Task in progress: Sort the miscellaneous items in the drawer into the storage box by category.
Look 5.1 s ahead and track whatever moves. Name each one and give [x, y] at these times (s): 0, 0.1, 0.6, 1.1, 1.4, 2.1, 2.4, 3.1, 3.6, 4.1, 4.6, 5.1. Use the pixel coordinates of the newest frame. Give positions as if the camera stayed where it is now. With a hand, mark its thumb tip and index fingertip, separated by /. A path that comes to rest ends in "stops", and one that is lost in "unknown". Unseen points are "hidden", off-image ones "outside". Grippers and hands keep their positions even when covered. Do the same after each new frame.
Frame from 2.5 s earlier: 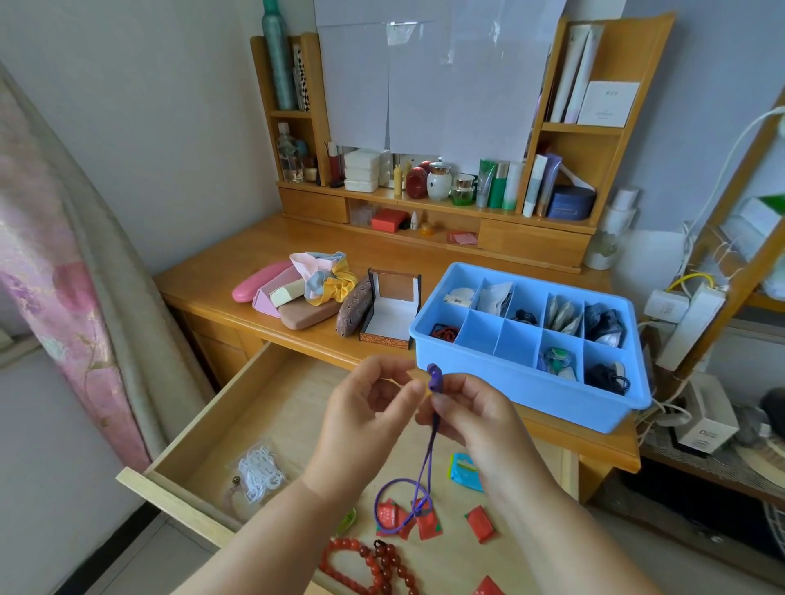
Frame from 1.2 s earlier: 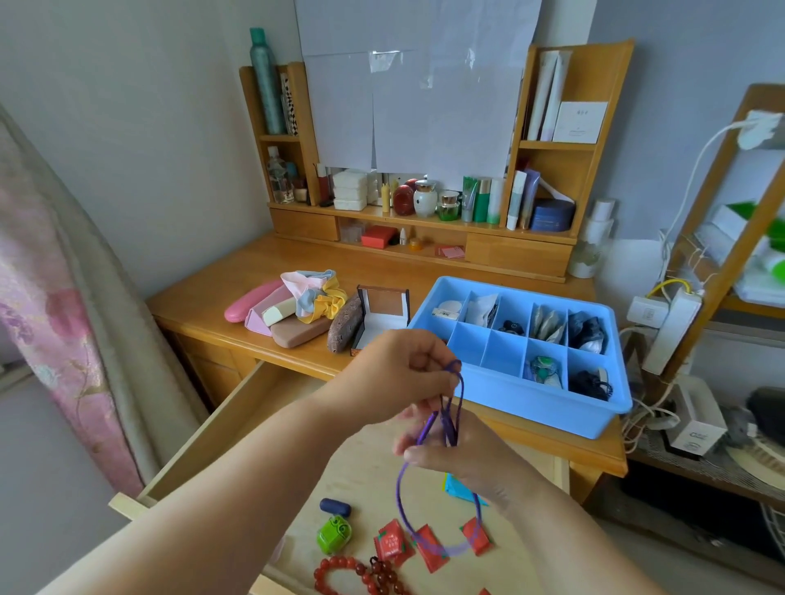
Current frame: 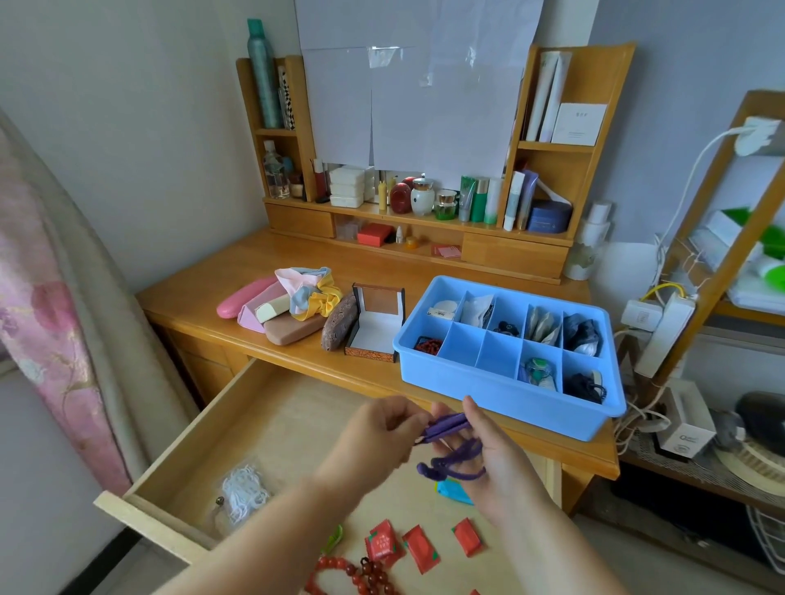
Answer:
purple cord: [449, 447] [455, 446] [472, 423] [501, 378] [501, 328] [506, 355] [507, 365] [506, 360] [494, 367] [501, 370] [494, 361] [494, 361]
left hand: [424, 411]/[429, 432] [443, 421]/[443, 446] [501, 449]/[473, 405] [499, 388]/[503, 369] [489, 326]/[492, 319] [501, 350]/[504, 352] [514, 376]/[506, 378] [509, 368]/[494, 381] [482, 359]/[487, 358] [506, 369]/[473, 380] [456, 365]/[467, 359] [331, 528]/[334, 507]
right hand: [456, 404]/[438, 408] [454, 401]/[445, 400] [474, 374]/[483, 393] [499, 349]/[502, 360] [507, 304]/[499, 311] [530, 354]/[512, 357] [527, 349]/[514, 333] [503, 369]/[497, 363] [493, 375]/[486, 378] [500, 353]/[504, 372] [506, 371]/[499, 365] [400, 546]/[394, 542]

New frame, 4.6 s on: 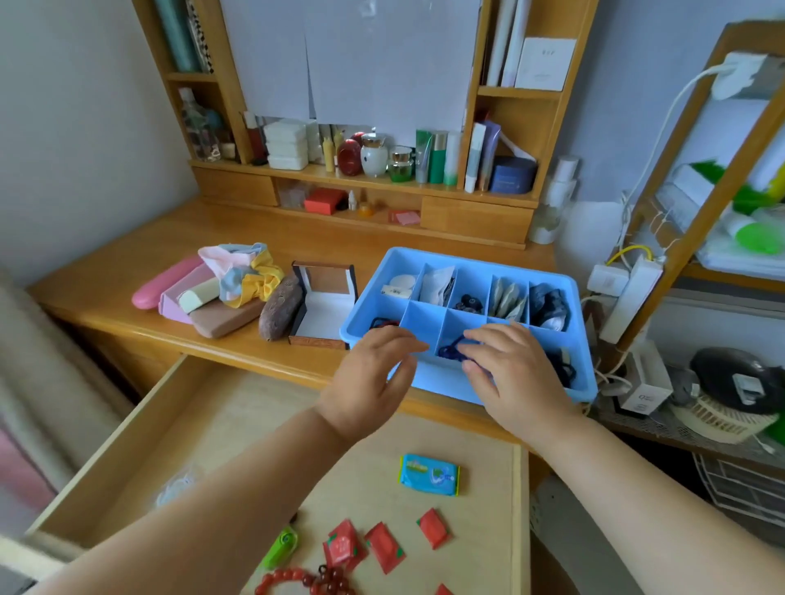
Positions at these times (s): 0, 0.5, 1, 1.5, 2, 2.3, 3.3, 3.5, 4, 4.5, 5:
small green gadget: [280, 548] [281, 536] [353, 488] [456, 342] [450, 347] stops
small navy oblong item: [285, 516] [285, 516] [285, 516] [285, 516] [301, 520] [349, 470] hidden hidden hidden hidden hidden
small translucent pink case: [199, 565] [199, 565] [199, 565] [199, 565] [199, 565] [199, 565] [270, 520] [319, 493] hidden hidden hidden
clear bag of white floss picks: [175, 488] [175, 488] [175, 488] [175, 488] [175, 488] [175, 488] [175, 488] [175, 488] [175, 488] [201, 510] [297, 438]
left hand: [411, 357]/[423, 347] [282, 541]/[286, 514] [354, 517]/[347, 467] [266, 494]/[268, 481] [315, 532]/[311, 521] [341, 504]/[342, 480] [284, 503]/[273, 509] [329, 472]/[331, 493] [222, 489]/[230, 483] [212, 542]/[205, 481] [278, 426]/[296, 427]
right hand: [467, 359]/[461, 350] [358, 555]/[352, 550] [349, 479]/[347, 465] [458, 328]/[468, 326] [356, 484]/[349, 474] [344, 475]/[336, 465] [337, 501]/[326, 468] [320, 506]/[311, 464] [452, 328]/[448, 318] [397, 404]/[401, 378] [321, 443]/[333, 411]

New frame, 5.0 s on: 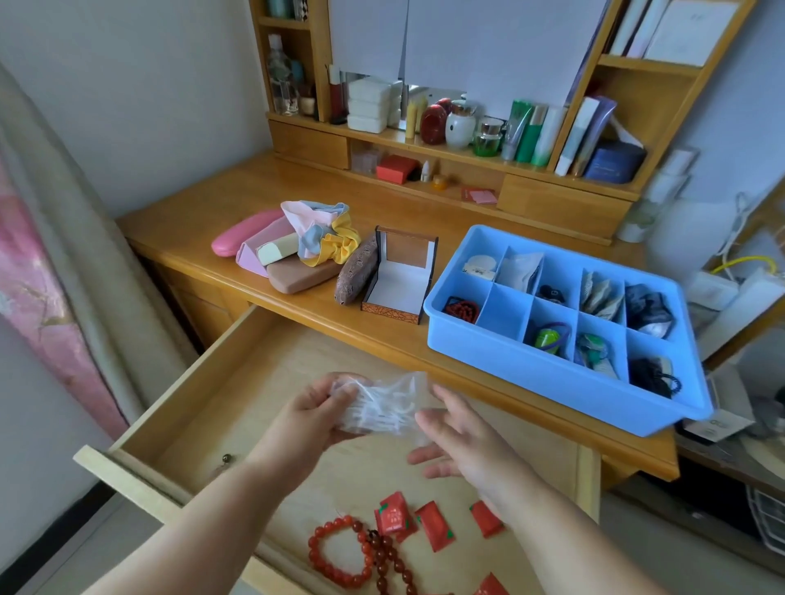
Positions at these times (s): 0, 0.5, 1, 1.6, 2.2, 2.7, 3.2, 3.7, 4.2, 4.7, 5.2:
clear bag of white floss picks: [380, 406] [504, 293] [506, 302] [495, 315] [498, 320] stops
pale pink bead bracelet: [222, 467] [222, 467] [222, 467] [222, 467] [222, 467] [210, 491] [346, 443] [461, 405] [462, 413] [442, 550] [402, 549]
brown jewelry box with window lid: [400, 276] [400, 276] [400, 276] [400, 276] [400, 276] [400, 276] [400, 276] [400, 276] [390, 287] [408, 407] [398, 442]
left hand: [358, 390]/[376, 395] [283, 440]/[293, 429] [265, 443]/[271, 433] [265, 445]/[271, 436] [256, 441]/[265, 429] [240, 481]/[230, 465] [345, 457]/[345, 466] [386, 315]/[394, 295] [378, 331]/[379, 329] [377, 434]/[372, 416] [367, 401]/[379, 402]
right hand: [408, 416]/[415, 385] [529, 267]/[523, 266] [530, 299]/[533, 303] [508, 286]/[498, 300] [476, 306]/[510, 341] [428, 485]/[405, 480] [395, 485]/[388, 437] [446, 425]/[443, 448] [447, 418]/[434, 431] [429, 422]/[419, 442] [443, 449]/[439, 481]

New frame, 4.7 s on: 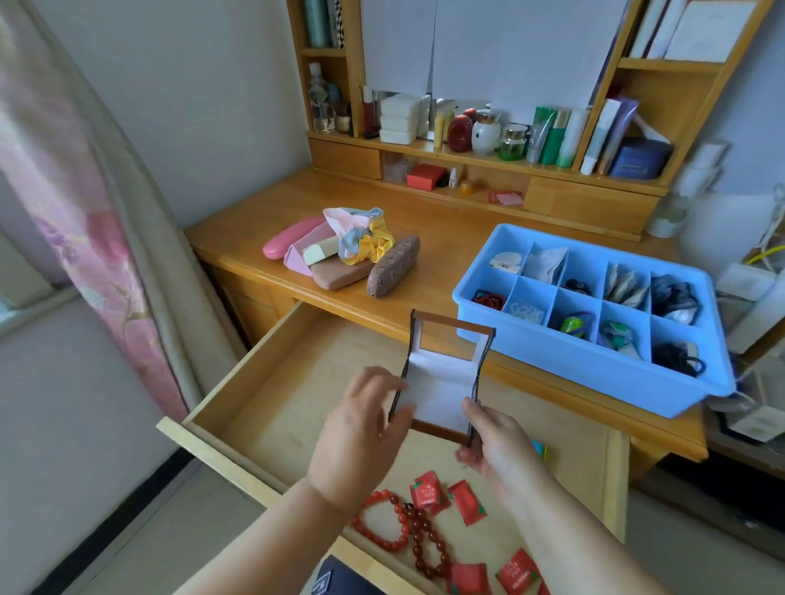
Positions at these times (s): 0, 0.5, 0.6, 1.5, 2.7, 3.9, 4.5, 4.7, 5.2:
pale pink bead bracelet: [467, 453] [433, 447] [426, 446] [372, 438] [406, 455] [357, 454] hidden hidden hidden
brown jewelry box with window lid: [439, 380] [431, 413] [428, 416] [363, 419] [405, 432] [351, 428] [372, 428] [383, 429] [400, 419]
dark red bead bracelet: [427, 541] [427, 541] [427, 541] [426, 543] [414, 451] [358, 446] [374, 445] [390, 445] [407, 439]
orange-red bead bracelet: [381, 520] [381, 520] [381, 520] [381, 520] [381, 520] [378, 521] [399, 443] [385, 438] [406, 440]
left hand: [412, 402]/[408, 388] [402, 378]/[413, 381] [397, 381]/[410, 386] [331, 399]/[346, 400] [379, 408]/[395, 403] [327, 401]/[339, 404] [347, 403]/[359, 404] [361, 402]/[376, 403] [373, 388]/[386, 390]
right hand: [459, 399]/[450, 416] [472, 422]/[469, 452] [497, 413]/[490, 441] [427, 527]/[438, 519] [414, 445]/[417, 425] [391, 520]/[405, 525] [406, 419]/[405, 423] [400, 414]/[403, 420] [416, 409]/[432, 392]

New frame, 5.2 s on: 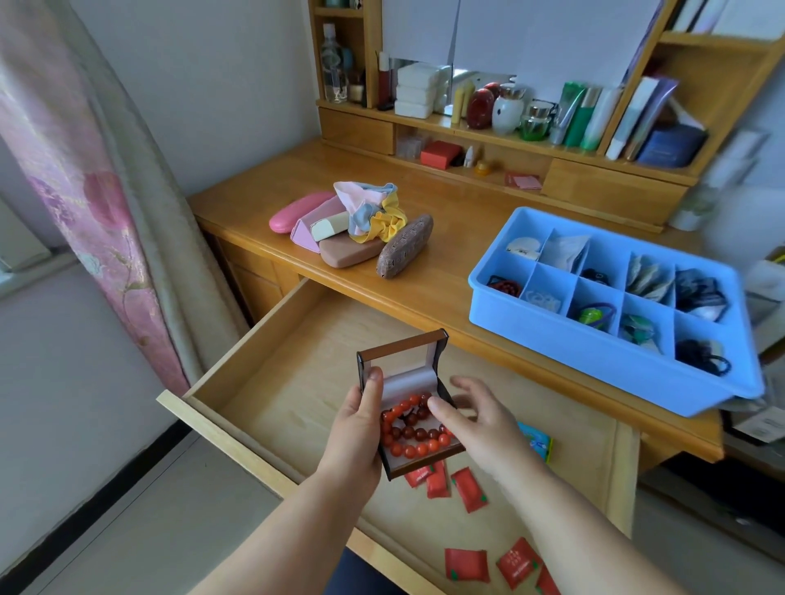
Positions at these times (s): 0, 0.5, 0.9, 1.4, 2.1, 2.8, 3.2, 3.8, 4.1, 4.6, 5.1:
brown jewelry box with window lid: [410, 405] [426, 405] [429, 404] [442, 400] [471, 399] [494, 396] [439, 357] [435, 279] [439, 276] stops
dark red bead bracelet: [413, 424] [430, 424] [433, 424] [445, 419] [477, 414] [450, 375] [437, 355] hidden hidden hidden hidden
orange-red bead bracelet: [415, 427] [433, 430] [435, 429] [449, 427] [484, 420] [507, 387] [449, 351] [441, 270] [447, 266] [456, 267] hidden
left hand: [383, 372]/[394, 374] [404, 370]/[412, 376] [398, 366]/[406, 376] [398, 359]/[430, 353] [431, 348]/[446, 354] [508, 426]/[502, 388] [413, 365]/[409, 350] [410, 261]/[405, 267] [415, 270]/[401, 263] [450, 355]/[458, 344] [480, 287]/[483, 286]
right hand: [428, 396]/[442, 379] [452, 391]/[437, 405] [462, 390]/[443, 403] [475, 392]/[449, 410] [534, 381]/[459, 380] [547, 377]/[462, 374] [476, 348]/[450, 339] [537, 383]/[531, 363] [541, 384]/[534, 364] [621, 402]/[620, 381] [629, 356]/[636, 351]

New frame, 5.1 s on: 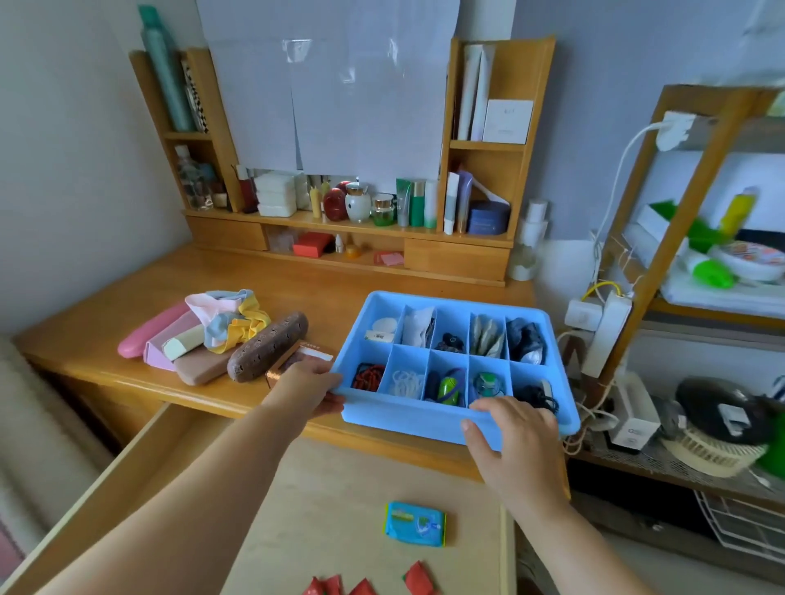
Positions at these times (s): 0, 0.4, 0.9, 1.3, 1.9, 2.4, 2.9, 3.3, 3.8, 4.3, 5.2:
blue divided storage box: [451, 368] [454, 347] [454, 354] stops
left hand: [336, 378]/[340, 376] [404, 397]/[399, 404] [386, 385]/[392, 396] [353, 381]/[363, 380] [325, 527]/[339, 512] [334, 414]/[346, 405] [431, 424]/[428, 408] [401, 418]/[413, 398] [413, 425]/[434, 394] [420, 415]/[427, 378] outside/[345, 567]
right hand: [465, 423]/[472, 415] [508, 371]/[520, 347] [474, 399]/[510, 365] [527, 393]/[515, 346] [419, 527]/[416, 527] [400, 492]/[393, 478] [444, 387]/[432, 387] [448, 386]/[433, 384] [432, 394]/[427, 405] [433, 392]/[429, 387] outside

